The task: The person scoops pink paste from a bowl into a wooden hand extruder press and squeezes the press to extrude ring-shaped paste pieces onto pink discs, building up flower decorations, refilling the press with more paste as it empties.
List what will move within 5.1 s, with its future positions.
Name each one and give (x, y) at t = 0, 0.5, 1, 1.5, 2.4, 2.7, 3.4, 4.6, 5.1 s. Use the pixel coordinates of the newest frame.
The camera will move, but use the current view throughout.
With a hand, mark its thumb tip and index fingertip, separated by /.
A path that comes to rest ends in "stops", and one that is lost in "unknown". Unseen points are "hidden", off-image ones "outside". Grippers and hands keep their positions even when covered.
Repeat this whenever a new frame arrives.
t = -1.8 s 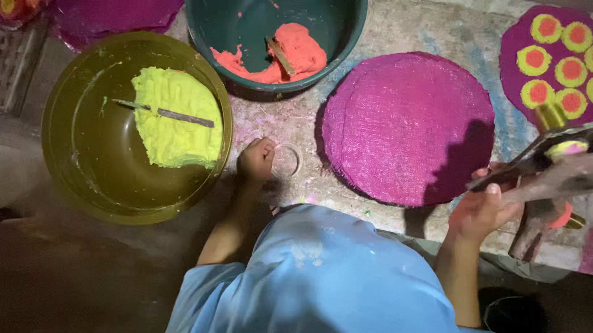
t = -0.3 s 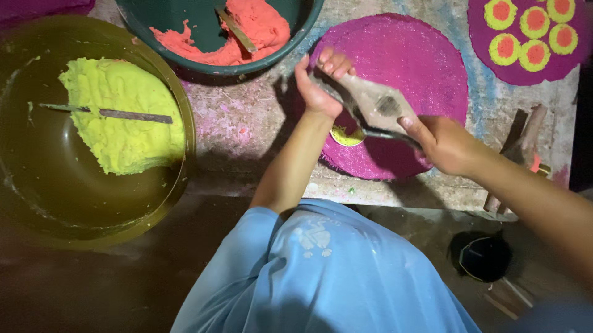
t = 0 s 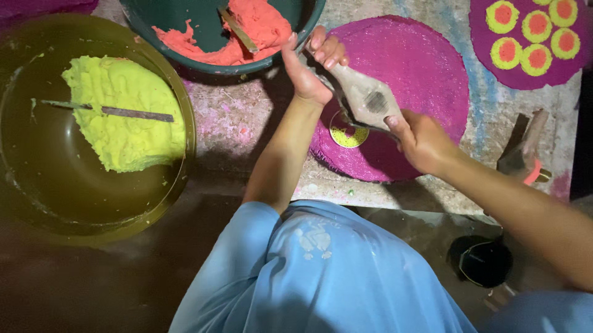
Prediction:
wooden hand extruder press with brass barrel: (367, 102) (425, 122) (497, 143) (481, 143) (380, 102) (354, 94) (350, 94) (451, 111) (298, 224)
thin white guide ring: (349, 130) (349, 127) (355, 102) (343, 115) (343, 115) (343, 115) (343, 115) (366, 78) (364, 72)
left hand: (294, 33)/(312, 50) (354, 99)/(354, 75) (351, 130)/(343, 69) (316, 123)/(328, 99) (312, 22)/(334, 34) (270, 32)/(293, 49) (270, 31)/(292, 52) (372, 112)/(390, 50) (302, 200)/(315, 174)
right hand: (389, 116)/(391, 128) (467, 137)/(448, 173) (525, 185)/(457, 184) (504, 185)/(442, 178) (418, 105)/(410, 141) (383, 101)/(391, 133) (377, 104)/(380, 111) (454, 149)/(434, 153) (349, 217)/(341, 175)

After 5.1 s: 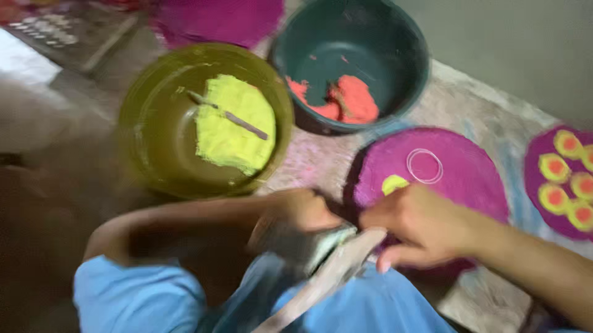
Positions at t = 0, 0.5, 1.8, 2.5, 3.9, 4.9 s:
wooden hand extruder press with brass barrel: (329, 261) (233, 175) (190, 112) (233, 134) (178, 94) (231, 135)
flat spatula stick with yellow paste: (229, 116) (229, 116) (267, 138) (239, 136) (229, 130) hidden
left hand: (340, 243)/(357, 226) (193, 184)/(211, 183) (207, 138)/(196, 121) (243, 148)/(236, 125) (197, 109)/(155, 81) (238, 148)/(226, 120)
right hand: (381, 271)/(384, 234) (325, 147)/(313, 137) (280, 143)/(270, 139) (254, 141)/(244, 132) (245, 143)/(231, 123) (246, 143)/(243, 137)

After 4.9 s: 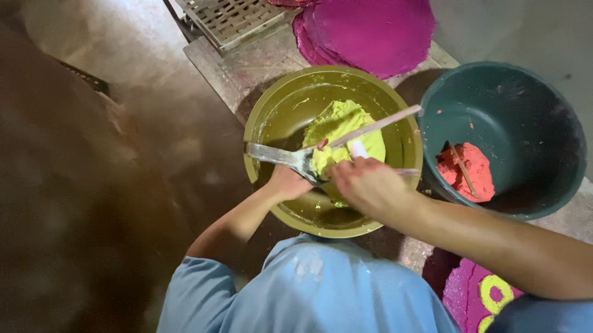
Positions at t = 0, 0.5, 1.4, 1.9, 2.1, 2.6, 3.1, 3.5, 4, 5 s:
wooden hand extruder press with brass barrel: (320, 157) (319, 153) (304, 116) (301, 109) (271, 93) (415, 203) (426, 309) (514, 326) outside outside
magenta mesh disc: (482, 296) (482, 296) (482, 296) (482, 296) (482, 296) (482, 296) (482, 296) (482, 296) (520, 323) (501, 315)
flat spatula stick with yellow paste: hidden hidden (317, 120) (329, 151) (322, 159) (356, 146) stops
left hand: (322, 173)/(321, 141) (322, 167)/(323, 130) (309, 126)/(289, 94) (307, 120)/(279, 84) (275, 105)/(257, 80) (372, 234)/(391, 208) (419, 306)/(426, 300) (472, 303)/(506, 280) (427, 242)/(428, 223) (485, 223)/(529, 252)
right hand: (348, 181)/(346, 173) (343, 177)/(344, 171) (343, 161)/(332, 128) (343, 168)/(333, 145) (344, 177)/(335, 159) (490, 197)/(486, 135) outside outside outside outside

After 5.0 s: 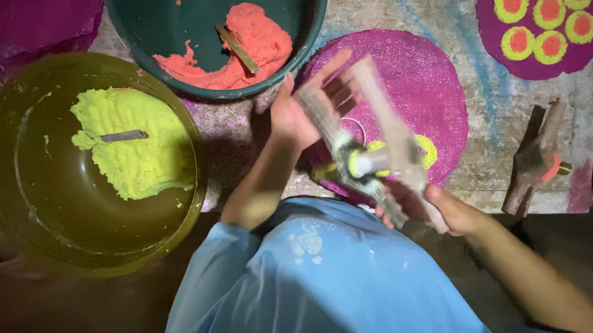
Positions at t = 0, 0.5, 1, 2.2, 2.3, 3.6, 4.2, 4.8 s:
wooden hand extruder press with brass barrel: (375, 159) (404, 134) (395, 130) (375, 129) (387, 131) (466, 128) (380, 116) (375, 105)
thin white guide ring: (348, 134) (348, 134) (348, 134) (348, 134) (348, 134) (339, 124) (341, 132) (341, 132)
left hand: (288, 78)/(344, 60) (315, 87)/(330, 65) (314, 78)/(325, 63) (303, 72)/(324, 65) (318, 71)/(345, 59) (325, 150)/(339, 139) (281, 55)/(314, 63) (296, 57)/(311, 65)
right hand: (434, 186)/(382, 187) (448, 153)/(435, 160) (434, 143)/(418, 161) (410, 145)/(413, 175) (424, 146)/(426, 178) (510, 171)/(439, 157) (413, 125)/(409, 159) (402, 117)/(412, 137)

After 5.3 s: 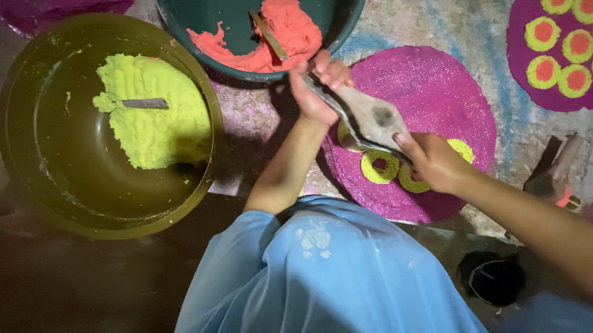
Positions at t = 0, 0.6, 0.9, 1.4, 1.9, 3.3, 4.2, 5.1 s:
wooden hand extruder press with brass barrel: (373, 120) (494, 139) (496, 147) (465, 121) (386, 77) (466, 72) (365, 163) (185, 142)
thin white guide ring: (354, 133) (356, 132) (360, 123) (373, 98) (373, 100) (370, 98) (406, 114) (406, 114)
left hand: (305, 62)/(318, 73) (349, 157)/(364, 101) (350, 149)/(364, 96) (392, 83)/(389, 41) (302, 10)/(329, 33) (385, 100)/(371, 54) (416, 200)/(406, 200) (176, 175)/(193, 153)
right hand: (399, 135)/(402, 156) (531, 180)/(473, 167) (533, 189)/(473, 171) (492, 154)/(446, 164) (415, 92)/(416, 113) (492, 98)/(477, 122) (416, 218)/(454, 182) (238, 63)/(209, 67)

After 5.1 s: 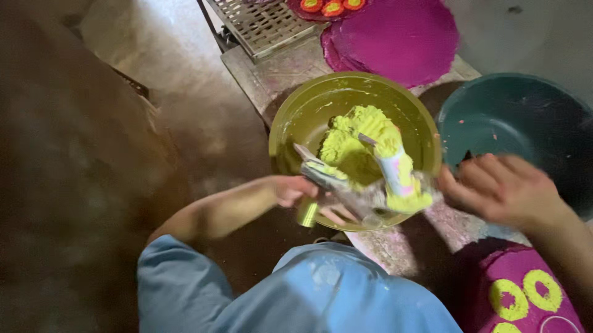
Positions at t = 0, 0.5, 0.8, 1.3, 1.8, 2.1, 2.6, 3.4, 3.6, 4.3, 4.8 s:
wooden hand extruder press with brass barrel: (357, 185) (304, 137) (299, 142) (301, 141) (320, 137) (347, 152) (335, 145) (327, 138) (328, 139) (338, 145) (329, 123)
flat spatula stick with yellow paste: (367, 140) (364, 143) (373, 133) (374, 147) (388, 163) (366, 157) (371, 146) (381, 156) (380, 140) (351, 153) (334, 111)
left hand: (321, 196)/(341, 193) (305, 162)/(303, 145) (308, 160)/(299, 140) (309, 161)/(297, 140) (317, 143)/(314, 122) (349, 169)/(351, 143) (336, 163)/(337, 137) (327, 150)/(333, 128) (332, 151)/(332, 130) (336, 162)/(344, 138) (332, 132)/(321, 107)
right hand: (457, 181)/(440, 168) (375, 158)/(376, 143) (392, 138)/(393, 132) (390, 157)/(387, 156) (428, 177)/(411, 166) (395, 170)/(378, 161) (428, 166)/(404, 146) (418, 173)/(399, 157) (439, 164)/(416, 145) (379, 175)/(373, 163) (360, 155)/(357, 128)

